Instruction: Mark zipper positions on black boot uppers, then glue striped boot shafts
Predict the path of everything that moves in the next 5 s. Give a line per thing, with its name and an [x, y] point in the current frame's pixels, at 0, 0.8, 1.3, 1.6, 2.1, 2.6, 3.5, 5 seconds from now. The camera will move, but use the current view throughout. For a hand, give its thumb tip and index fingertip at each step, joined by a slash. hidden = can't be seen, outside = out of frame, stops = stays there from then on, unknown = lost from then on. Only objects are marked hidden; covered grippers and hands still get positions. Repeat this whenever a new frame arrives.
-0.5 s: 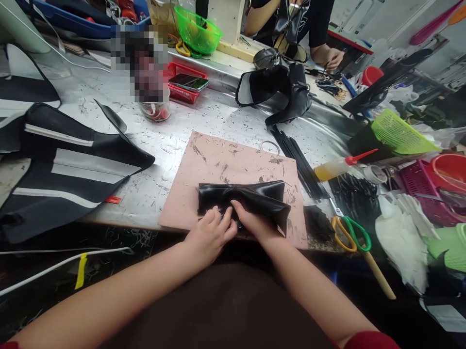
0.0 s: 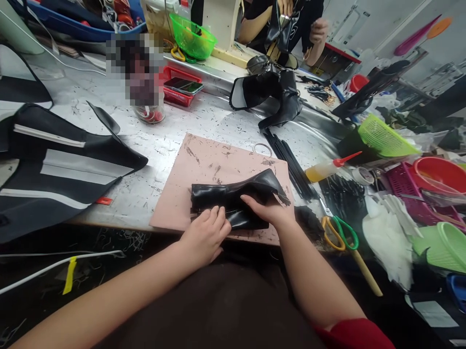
black leather boot upper with buckle: [239, 200] [239, 198] [233, 196] [233, 194] [231, 194] [230, 191] [238, 197] [242, 196]
thin yellow and white marking pen: hidden hidden hidden hidden hidden hidden [292, 178] [237, 211]
left hand: [223, 247]/[225, 222] [240, 241]/[243, 213] [244, 239]/[245, 213] [252, 242]/[253, 211] [258, 241]/[254, 211] [268, 240]/[261, 204] [224, 246]/[226, 226] [219, 240]/[223, 224]

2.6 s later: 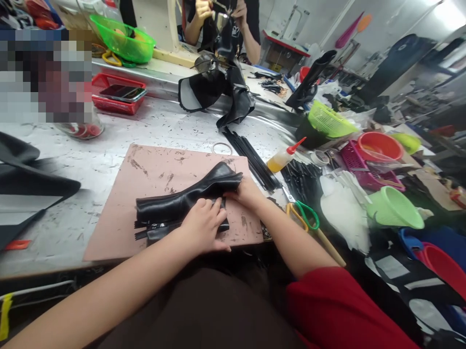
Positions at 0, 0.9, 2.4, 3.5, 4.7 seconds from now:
black leather boot upper with buckle: [188, 204] [192, 210] [197, 208] hidden [197, 206]
thin yellow and white marking pen: hidden [254, 177] [195, 226] [199, 222] [198, 223]
left hand: [229, 249]/[221, 211] [178, 269]/[181, 245] [176, 262]/[180, 243] unknown
right hand: [228, 192]/[228, 184] [256, 189]/[255, 184] [181, 225]/[186, 233] [186, 219]/[191, 229] [186, 219]/[191, 229]

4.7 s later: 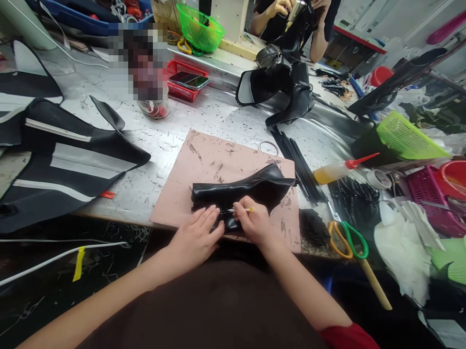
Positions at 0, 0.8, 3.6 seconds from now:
thin yellow and white marking pen: [240, 210] [233, 212] [285, 197]
right hand: [236, 204]/[237, 215] [229, 208]/[231, 217] [322, 130]/[314, 130]

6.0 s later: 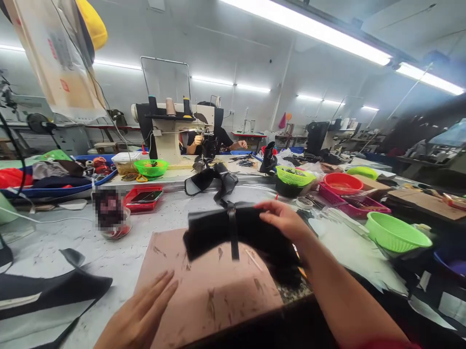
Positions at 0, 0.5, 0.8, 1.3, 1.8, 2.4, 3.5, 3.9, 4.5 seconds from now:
black leather boot upper with buckle: [237, 231] [247, 171] stops
black zipper: hidden hidden hidden hidden hidden hidden [346, 219] [245, 282] [237, 298]
right hand: [257, 216]/[253, 209] [247, 193]/[244, 191] [277, 222]/[275, 224] [298, 220]/[299, 219] [299, 219]/[298, 219] [299, 216]/[296, 218] [366, 227]/[387, 205] [262, 284]/[255, 284] [251, 312]/[239, 298]

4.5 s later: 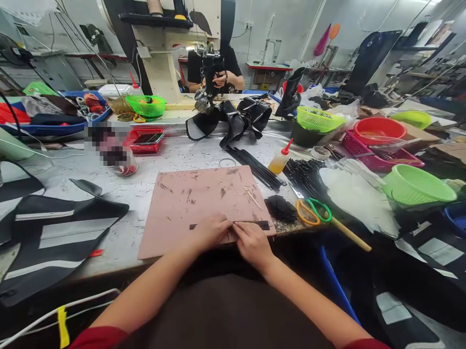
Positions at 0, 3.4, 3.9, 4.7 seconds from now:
black leather boot upper with grey lining: hidden [220, 297] [230, 270] [232, 271]
left hand: [230, 230]/[230, 230] [196, 287]/[205, 273] [192, 292]/[202, 284] unknown

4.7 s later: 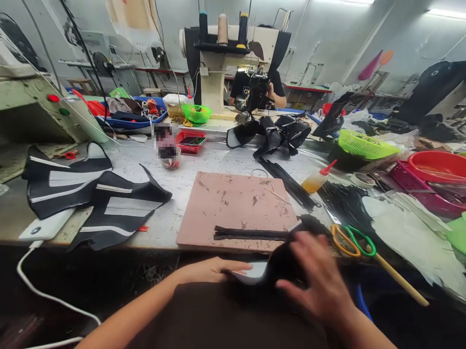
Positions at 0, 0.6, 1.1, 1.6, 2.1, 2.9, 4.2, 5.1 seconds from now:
black leather boot upper with grey lining: [273, 269] [239, 261] [237, 250] [238, 250] [240, 250] [249, 250] [251, 246] [262, 245]
right hand: [283, 271]/[293, 246] [239, 248]/[245, 256] [237, 237]/[240, 241] [238, 237]/[242, 242] [239, 234]/[245, 239] [254, 231]/[258, 237] [277, 230]/[276, 227] [282, 230]/[283, 224]

